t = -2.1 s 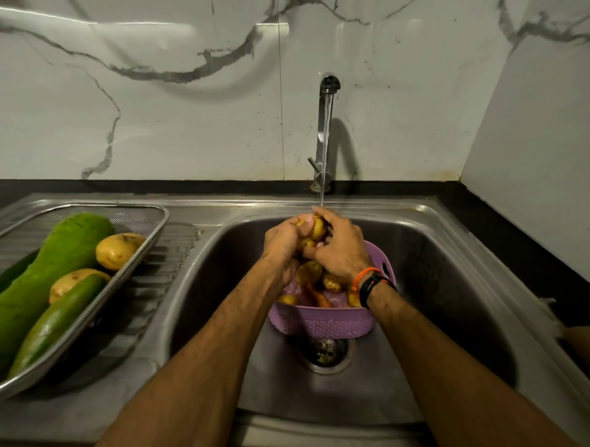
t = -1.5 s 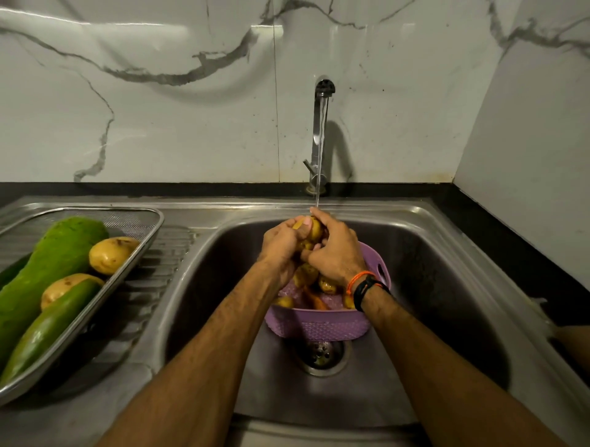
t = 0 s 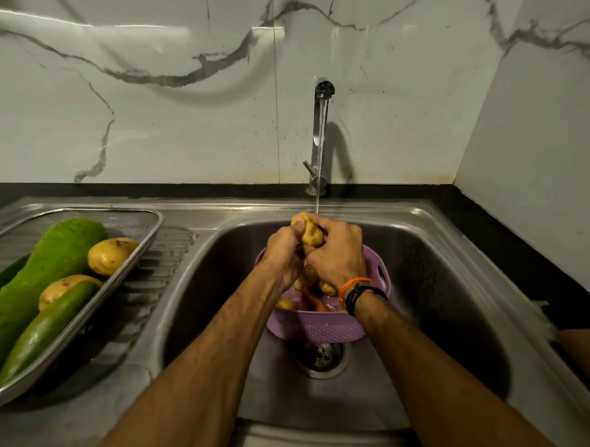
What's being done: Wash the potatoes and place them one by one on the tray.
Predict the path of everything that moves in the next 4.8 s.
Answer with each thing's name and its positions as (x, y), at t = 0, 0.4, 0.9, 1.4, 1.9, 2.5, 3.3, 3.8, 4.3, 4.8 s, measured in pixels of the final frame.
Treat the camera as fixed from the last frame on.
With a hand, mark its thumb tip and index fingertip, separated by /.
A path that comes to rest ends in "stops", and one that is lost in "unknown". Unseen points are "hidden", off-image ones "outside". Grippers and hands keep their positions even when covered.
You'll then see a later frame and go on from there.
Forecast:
left hand: (304, 223)/(315, 229) (307, 227)/(317, 230) (312, 234)/(311, 222) (316, 236)/(302, 219) (319, 240)/(305, 214) (315, 233)/(305, 226) (315, 236)/(299, 217) (318, 235)/(300, 215) (302, 236)/(304, 224) (311, 230)/(313, 234)
right hand: (308, 247)/(307, 214) (309, 255)/(308, 216) (314, 247)/(313, 210) (313, 250)/(308, 215) (317, 241)/(314, 219) (328, 246)/(324, 224) (308, 243)/(306, 222) (308, 248)/(306, 222) (308, 248)/(319, 219) (312, 244)/(319, 215)

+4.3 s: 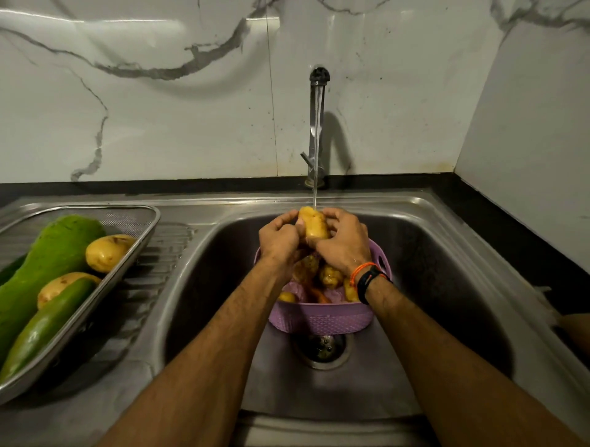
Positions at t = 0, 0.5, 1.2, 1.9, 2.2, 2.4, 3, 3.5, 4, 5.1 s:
large knobbly yellow potato: (313, 224) (313, 221) (309, 221) (310, 221) (304, 229) (306, 224) (303, 228) (301, 232) (294, 230) (246, 267)
left hand: (302, 228)/(303, 216) (310, 222)/(312, 226) (308, 217)/(316, 223) (308, 221)/(313, 223) (303, 220)/(315, 217) (302, 219)/(315, 212) (309, 215)/(325, 213) (286, 216)/(304, 222) (306, 234)/(296, 222) (247, 279)/(247, 257)
right hand: (307, 240)/(318, 210) (311, 236)/(317, 207) (315, 235)/(306, 209) (311, 231)/(321, 208) (303, 221)/(306, 201) (307, 215)/(314, 197) (312, 195)/(319, 195) (360, 200)/(328, 215) (313, 226)/(308, 240) (264, 311)/(266, 295)

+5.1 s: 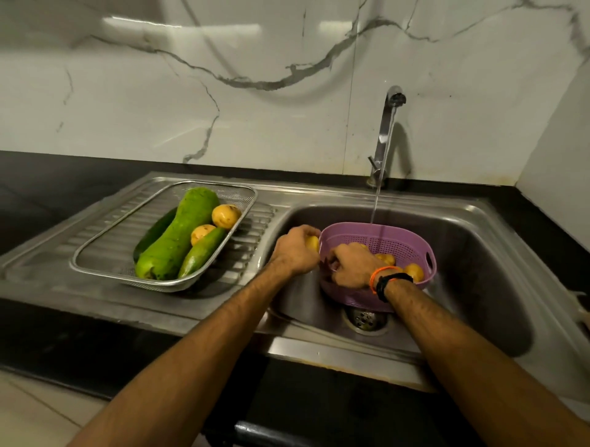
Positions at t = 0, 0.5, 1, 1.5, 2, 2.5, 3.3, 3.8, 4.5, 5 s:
large knobbly yellow potato: (312, 243) (210, 193) (143, 238) (115, 244) (115, 244) hidden hidden hidden hidden hidden
flat oval yellow potato: (359, 255) (359, 255) (359, 255) (359, 255) (359, 255) (361, 253) (366, 240) (374, 232) (369, 220) (363, 220)
left hand: (318, 249)/(319, 233) (211, 210)/(211, 177) (127, 250)/(133, 228) (173, 218)/(166, 191) (338, 256)/(330, 238) (365, 257)/(358, 252) (371, 247)/(359, 235) (369, 231)/(379, 233) (374, 225)/(380, 213) (366, 220)/(375, 209)
right hand: (326, 276)/(328, 266) (218, 225)/(217, 212) (164, 240)/(173, 237) (206, 221)/(208, 212) (373, 248)/(372, 239) (386, 271)/(383, 267) (375, 268)/(380, 261) (365, 239)/(373, 213) (365, 238)/(373, 206) (361, 234)/(369, 198)

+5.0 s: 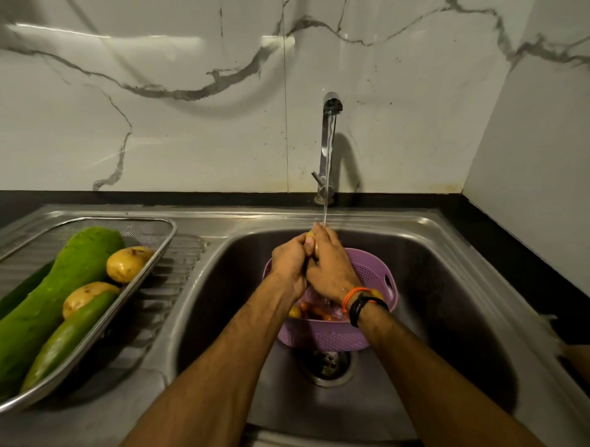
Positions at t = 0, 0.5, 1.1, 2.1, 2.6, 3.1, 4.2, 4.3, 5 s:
flat oval yellow potato: (313, 245) (325, 241) (321, 244) (316, 240) (321, 246) (319, 247) (320, 243) (315, 246) (323, 241)
right hand: (311, 266)/(316, 221) (315, 243)/(323, 223) (317, 265)/(320, 232) (313, 266)/(319, 225) (316, 260)/(314, 237) (315, 263)/(318, 221) (316, 264)/(321, 224) (312, 264)/(317, 223) (316, 254)/(328, 219)

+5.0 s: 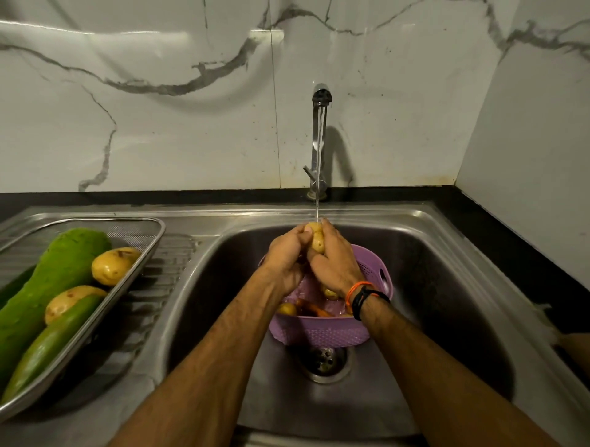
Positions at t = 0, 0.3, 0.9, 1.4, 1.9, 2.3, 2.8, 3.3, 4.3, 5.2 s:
left hand: (311, 235)/(320, 226) (311, 237)/(317, 227) (318, 236)/(318, 231) (305, 233)/(308, 225) (306, 235)/(309, 223) (307, 236)/(309, 225) (307, 227)/(299, 223) (333, 198)/(336, 219) (303, 217)/(316, 221) (243, 295)/(252, 288)
right hand: (310, 250)/(321, 214) (309, 257)/(307, 226) (313, 254)/(308, 225) (318, 224)/(310, 221) (304, 211)/(304, 217) (305, 214)/(305, 218) (314, 226)/(314, 222) (325, 231)/(319, 225) (331, 224)/(321, 229) (266, 320)/(269, 303)

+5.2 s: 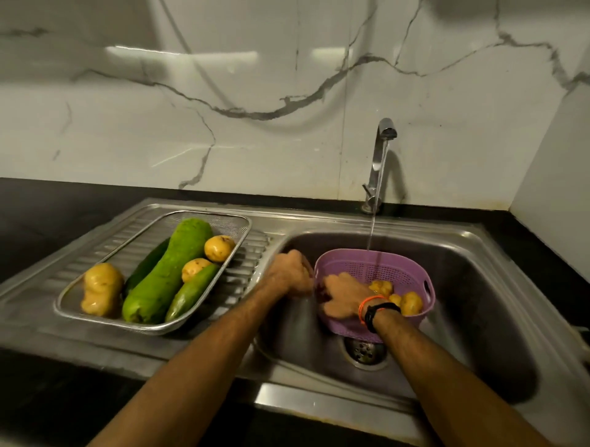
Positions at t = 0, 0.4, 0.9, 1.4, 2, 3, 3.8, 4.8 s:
flat oval yellow potato: hidden hidden (214, 209) (230, 229) stops
small yellow potato: hidden hidden hidden hidden hidden hidden (370, 261) (365, 244)
left hand: (307, 283)/(314, 279) (287, 260)/(286, 238) (238, 216)/(210, 194) (235, 250)/(225, 228) (322, 256)/(313, 235) (343, 301)/(341, 293) (372, 257)/(374, 261) (371, 250)/(378, 240)
right hand: (322, 306)/(325, 294) (311, 292)/(311, 279) (239, 251)/(239, 236) (247, 257)/(244, 243) (347, 259)/(346, 245) (382, 305)/(384, 303) (375, 287)/(373, 276) (375, 265)/(367, 236)

